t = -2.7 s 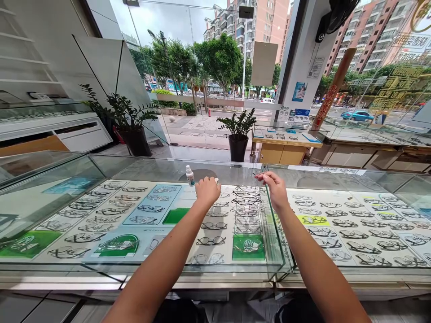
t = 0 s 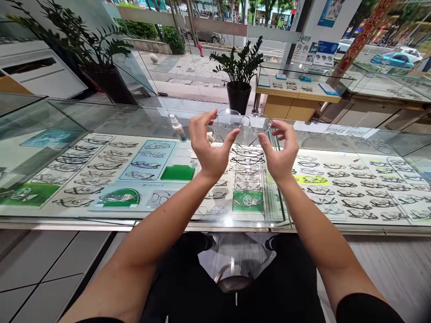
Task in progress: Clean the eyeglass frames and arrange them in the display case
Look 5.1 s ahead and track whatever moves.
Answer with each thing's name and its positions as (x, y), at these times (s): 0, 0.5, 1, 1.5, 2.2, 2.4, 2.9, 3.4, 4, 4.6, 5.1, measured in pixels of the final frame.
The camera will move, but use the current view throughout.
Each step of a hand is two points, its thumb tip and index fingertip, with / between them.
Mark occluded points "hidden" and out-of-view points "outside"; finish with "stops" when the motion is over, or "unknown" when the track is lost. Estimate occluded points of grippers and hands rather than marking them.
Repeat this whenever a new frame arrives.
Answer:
thin wire-rimmed eyeglasses: (242, 125) (241, 125) (244, 125) (243, 125) (245, 123) (245, 123) (250, 131) (252, 140) (249, 131) (244, 129) (256, 128)
left hand: (238, 133)/(216, 111) (240, 133)/(214, 110) (239, 130)/(220, 111) (240, 132)/(217, 109) (239, 132)/(223, 110) (238, 132)/(224, 108) (247, 141)/(245, 118) (248, 143)/(245, 117) (253, 141)/(250, 144) (239, 134)/(238, 137) (252, 134)/(249, 135)
right hand: (260, 135)/(269, 121) (259, 135)/(265, 123) (260, 134)/(270, 124) (260, 135)/(268, 123) (271, 127)/(268, 124) (271, 127)/(268, 124) (257, 137)/(255, 141) (254, 140)/(252, 143) (253, 139)/(250, 140) (284, 129)/(292, 142) (296, 132)/(300, 145)

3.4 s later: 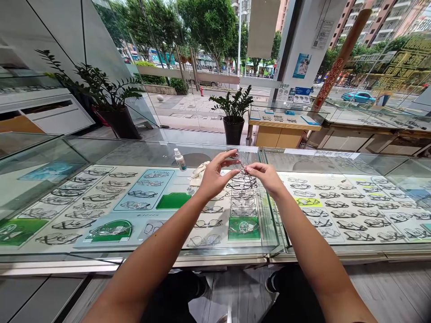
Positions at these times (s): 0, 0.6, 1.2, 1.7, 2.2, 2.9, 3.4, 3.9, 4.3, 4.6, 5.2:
thin wire-rimmed eyeglasses: (244, 169) (241, 161) (238, 159) (249, 156) (246, 164) (245, 174) (245, 174) (245, 174) (245, 174) (223, 201) (141, 300)
glass-fronted display drawer: hidden hidden hidden hidden hidden (213, 259) (214, 250) (206, 275) (190, 305) stops
left hand: (241, 171)/(238, 151) (244, 169)/(243, 171) (234, 163)/(233, 165) (246, 161)/(243, 162) (243, 162)/(240, 163) (159, 273)/(161, 277) (158, 263)/(161, 263) outside outside (47, 239)/(57, 224) (85, 208)/(65, 200)
right hand: (245, 169)/(245, 170) (245, 168)/(243, 168) (271, 156)/(279, 168) (284, 158)/(288, 169) (292, 158)/(291, 170) (286, 159)/(288, 171) (276, 167)/(284, 178) (251, 167)/(250, 170) (241, 166)/(245, 168) unknown

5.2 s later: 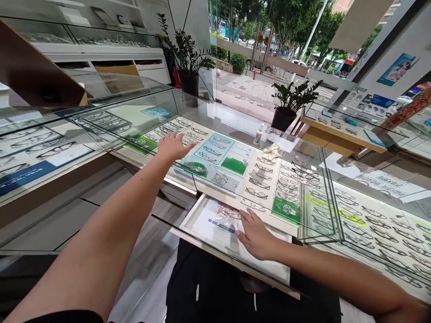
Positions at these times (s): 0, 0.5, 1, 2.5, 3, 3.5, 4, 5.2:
thin wire-rimmed eyeglasses: (230, 214) (240, 155) (242, 147) stops
right hand: (235, 230)/(238, 213) (232, 163)/(240, 157) (235, 151)/(241, 149) (233, 153)/(238, 150) (233, 152)/(239, 150) (216, 157)/(223, 151) (251, 190)/(250, 193) (270, 218)/(262, 206)

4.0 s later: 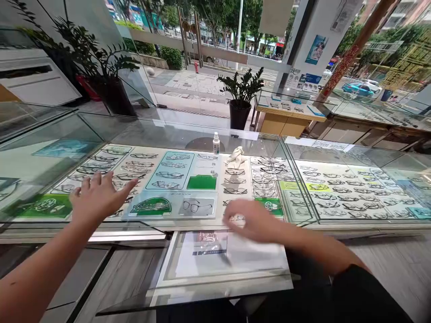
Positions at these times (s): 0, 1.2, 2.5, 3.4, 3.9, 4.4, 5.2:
thin dark-framed eyeglasses: hidden (235, 242) (205, 164) stops
dark-framed eyeglasses: hidden hidden hidden hidden (263, 167) (267, 165) (198, 255)
right hand: (225, 221)/(225, 222) (252, 259)/(241, 239) (199, 171)/(206, 165) (199, 170)/(203, 169) (201, 274)/(198, 272) (270, 164)/(271, 167) (212, 268)/(206, 255)

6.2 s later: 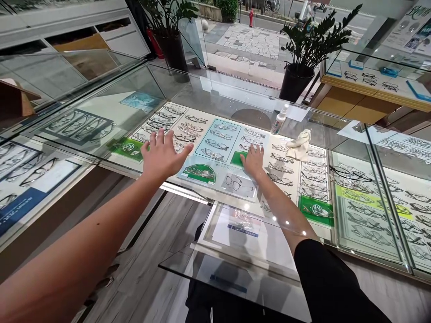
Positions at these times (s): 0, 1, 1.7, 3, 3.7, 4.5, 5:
black-framed eyeglasses: (351, 175) (351, 175) (348, 170) (249, 164) (245, 161) stops
right hand: (241, 154)/(249, 147) (231, 278)/(232, 263) (347, 178)/(348, 171) (234, 173)/(247, 162) (231, 166)/(246, 159) (229, 164)/(245, 158) (216, 198)/(229, 187)

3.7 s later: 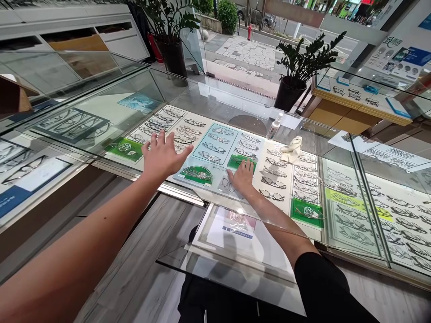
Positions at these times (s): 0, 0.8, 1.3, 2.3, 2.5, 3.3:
slim dark-armed eyeglasses: hidden hidden hidden (324, 203) (272, 262) (234, 197)
right hand: (228, 169)/(242, 162) (226, 167)/(242, 162) (213, 199)/(225, 189) (332, 222)/(321, 203) (304, 301)/(280, 261) (227, 199)/(232, 189)

